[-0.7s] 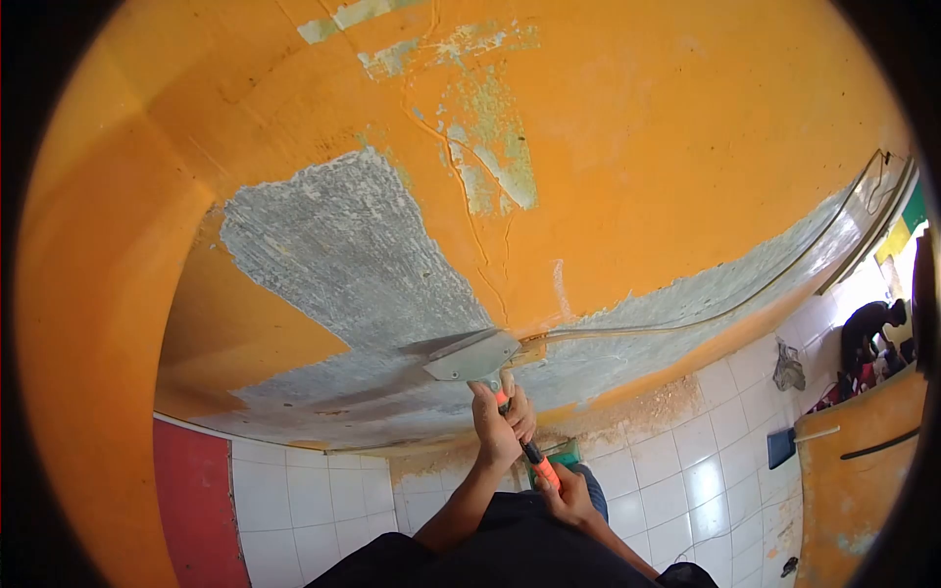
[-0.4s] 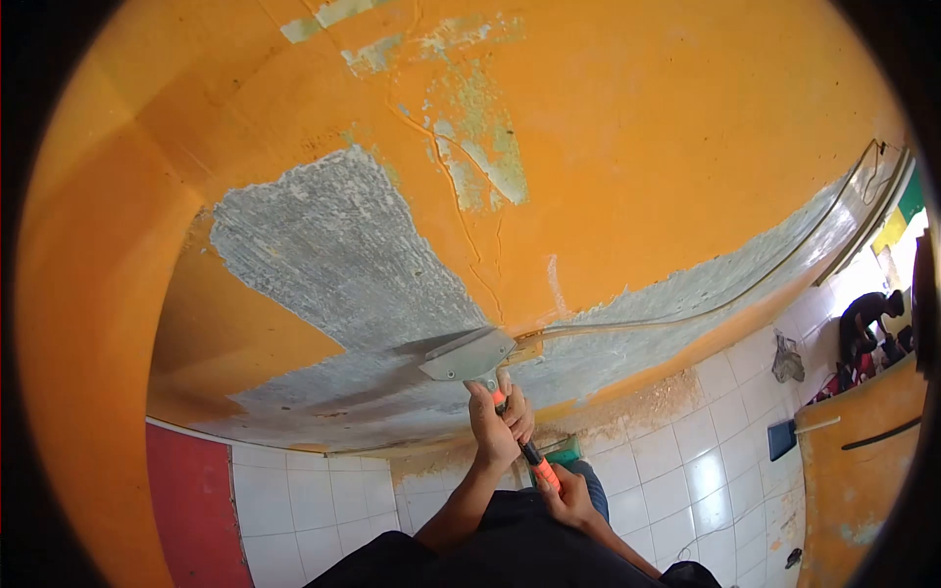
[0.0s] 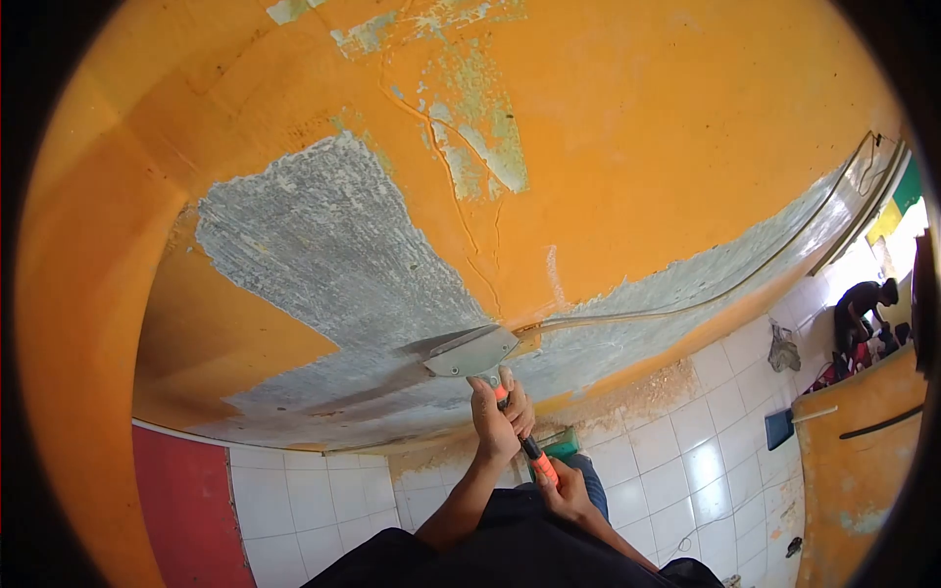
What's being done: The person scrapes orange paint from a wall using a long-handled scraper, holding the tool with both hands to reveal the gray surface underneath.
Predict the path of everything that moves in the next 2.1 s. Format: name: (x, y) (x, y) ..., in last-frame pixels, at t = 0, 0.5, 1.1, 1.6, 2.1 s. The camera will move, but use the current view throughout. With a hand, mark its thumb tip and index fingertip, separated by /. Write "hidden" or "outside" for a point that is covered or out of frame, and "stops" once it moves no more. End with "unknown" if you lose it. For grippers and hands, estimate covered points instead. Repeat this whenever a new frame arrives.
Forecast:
right hand: (537, 475)/(542, 478) (540, 474)/(541, 481) (538, 480)/(543, 448) stops

